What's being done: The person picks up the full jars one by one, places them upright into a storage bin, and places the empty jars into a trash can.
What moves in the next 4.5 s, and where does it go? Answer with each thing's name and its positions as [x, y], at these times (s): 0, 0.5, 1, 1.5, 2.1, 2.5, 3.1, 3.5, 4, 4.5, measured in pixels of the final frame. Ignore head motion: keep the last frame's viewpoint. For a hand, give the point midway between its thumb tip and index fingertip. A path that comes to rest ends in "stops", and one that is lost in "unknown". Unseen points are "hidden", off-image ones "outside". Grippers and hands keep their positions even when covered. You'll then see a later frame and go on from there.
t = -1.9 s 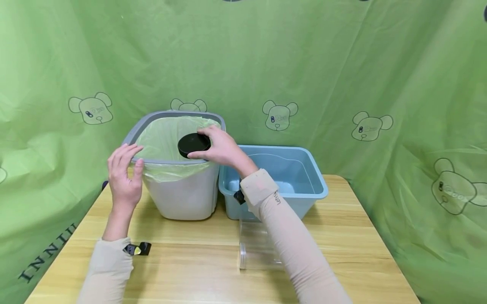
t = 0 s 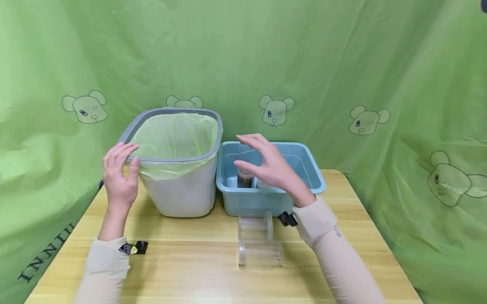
tall clear empty plastic jar: [260, 253] [260, 253] [260, 253] [260, 253] [261, 253] [262, 254] [261, 244] [260, 231] [260, 205] [253, 169]
right hand: [248, 150] [279, 192] [289, 230] [284, 244] [284, 250] [286, 252] [285, 242] [285, 230] [287, 206] [280, 173]

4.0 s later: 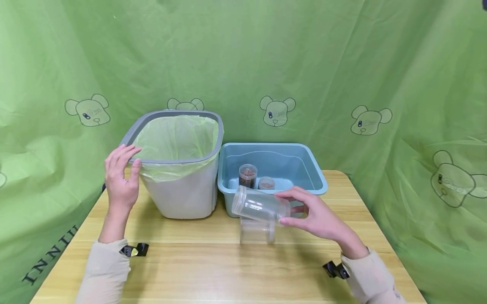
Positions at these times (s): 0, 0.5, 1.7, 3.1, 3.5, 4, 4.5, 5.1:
tall clear empty plastic jar: [261, 206] [253, 170] [197, 129] hidden hidden hidden hidden hidden
right hand: [288, 207] [280, 175] [224, 132] [216, 138] [221, 140] [241, 168] [268, 207] [281, 219]

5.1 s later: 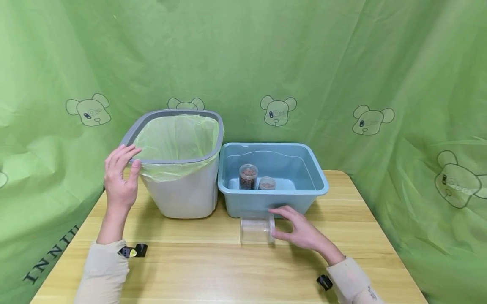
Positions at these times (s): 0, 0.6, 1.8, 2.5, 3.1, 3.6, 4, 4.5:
wide clear empty plastic jar: [258, 230] [256, 229] [253, 232] [253, 220] [256, 196] [254, 165] [235, 142] [209, 128]
right hand: [281, 220] [279, 224] [276, 229] [278, 216] [283, 194] [282, 164] [265, 142] [238, 126]

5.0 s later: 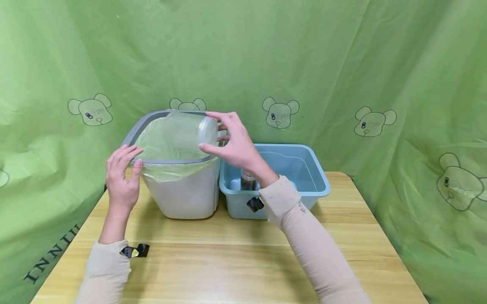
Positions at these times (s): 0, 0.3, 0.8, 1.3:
wide clear empty plastic jar: [192, 133] [191, 138] [196, 146] hidden
right hand: [216, 130] [209, 135] stops

